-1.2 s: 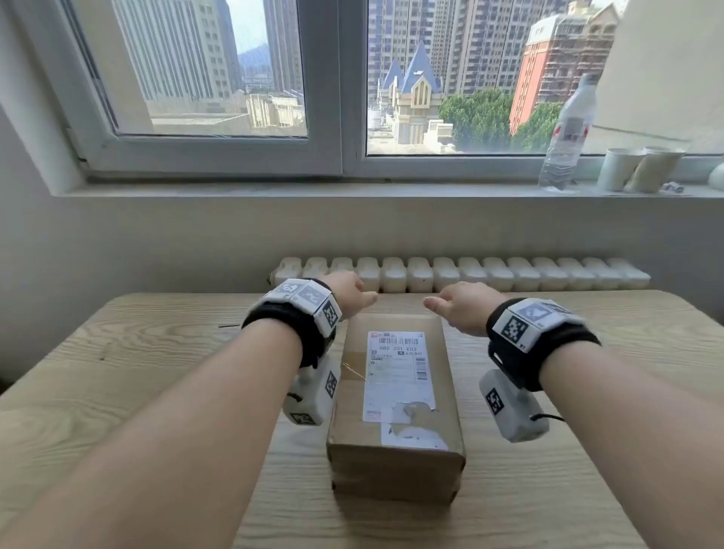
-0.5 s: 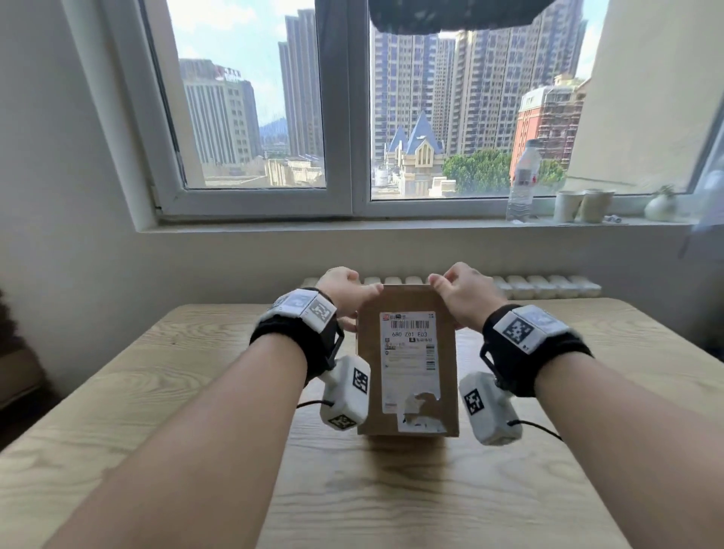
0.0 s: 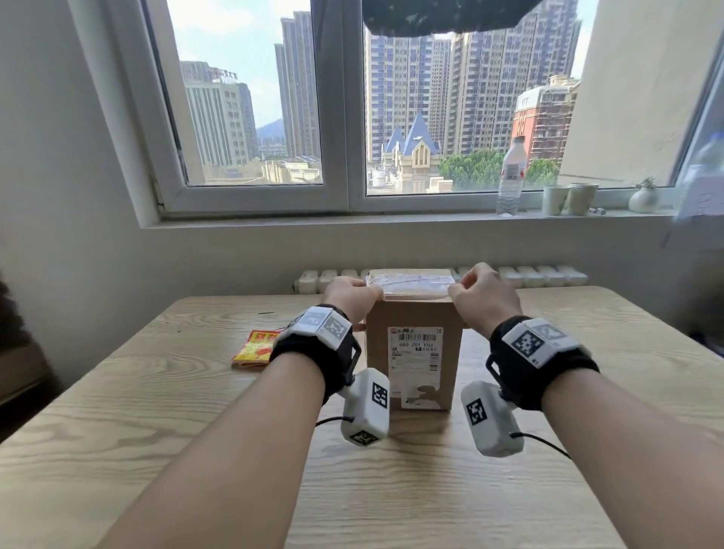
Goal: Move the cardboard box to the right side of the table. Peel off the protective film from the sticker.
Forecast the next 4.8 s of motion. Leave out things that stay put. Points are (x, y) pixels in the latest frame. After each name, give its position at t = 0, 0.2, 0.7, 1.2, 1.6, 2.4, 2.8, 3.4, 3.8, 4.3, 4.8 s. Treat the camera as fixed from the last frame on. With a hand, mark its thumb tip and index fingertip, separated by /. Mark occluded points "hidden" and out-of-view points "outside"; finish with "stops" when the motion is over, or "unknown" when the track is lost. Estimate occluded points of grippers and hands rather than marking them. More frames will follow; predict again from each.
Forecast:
yellow and red fragile sticker: (259, 348) (259, 348) (259, 348) (259, 342) (255, 313) (286, 282) (325, 311) (354, 295) (354, 281) (365, 229) (358, 238)
white sticker backing film: hidden hidden hidden hidden hidden hidden hidden hidden (346, 293) (304, 276) (270, 335)
left hand: (383, 292)/(381, 290) (381, 294)/(371, 287) (249, 325)/(253, 322) (245, 342)/(248, 340) (230, 310)/(236, 330) (247, 264)/(259, 271) (317, 260)/(322, 271) (331, 273)/(341, 271) (338, 261)/(330, 253) (279, 254)/(274, 235) (263, 335)/(272, 327)
right hand: (455, 283)/(462, 286) (449, 280)/(456, 279) (289, 319)/(285, 319) (274, 361)/(280, 357) (282, 308)/(278, 322) (306, 297)/(299, 285) (318, 264)/(311, 271) (352, 265)/(347, 271) (357, 238)/(348, 259) (357, 226)/(363, 221) (352, 236)/(359, 231)

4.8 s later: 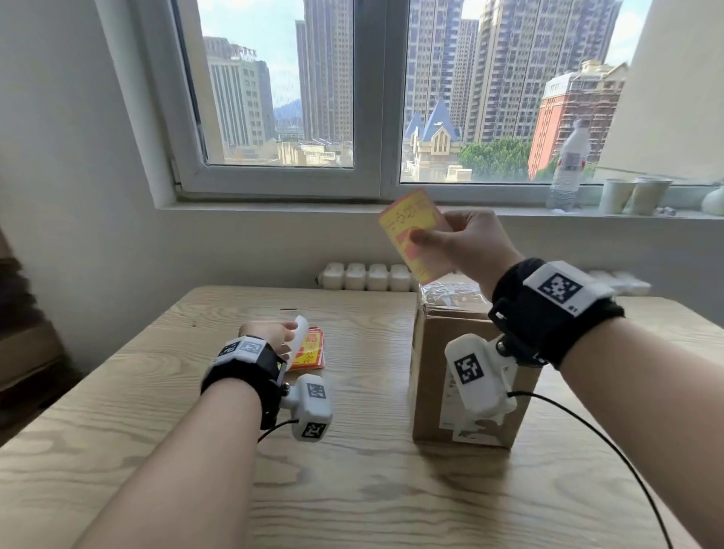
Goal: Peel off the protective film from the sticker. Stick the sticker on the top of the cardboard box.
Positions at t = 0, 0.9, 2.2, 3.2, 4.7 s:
yellow and red fragile sticker: (419, 235) (455, 230) (483, 278) (480, 285) (468, 295)
left hand: (289, 339)/(299, 330) (421, 238)/(424, 231) (458, 305)/(453, 269) (473, 309)/(441, 272) (429, 291)/(434, 311)
right hand: (409, 233)/(415, 227) (456, 262)/(463, 252) (513, 300)/(513, 285) (507, 305)/(508, 286) (513, 295)/(506, 317)

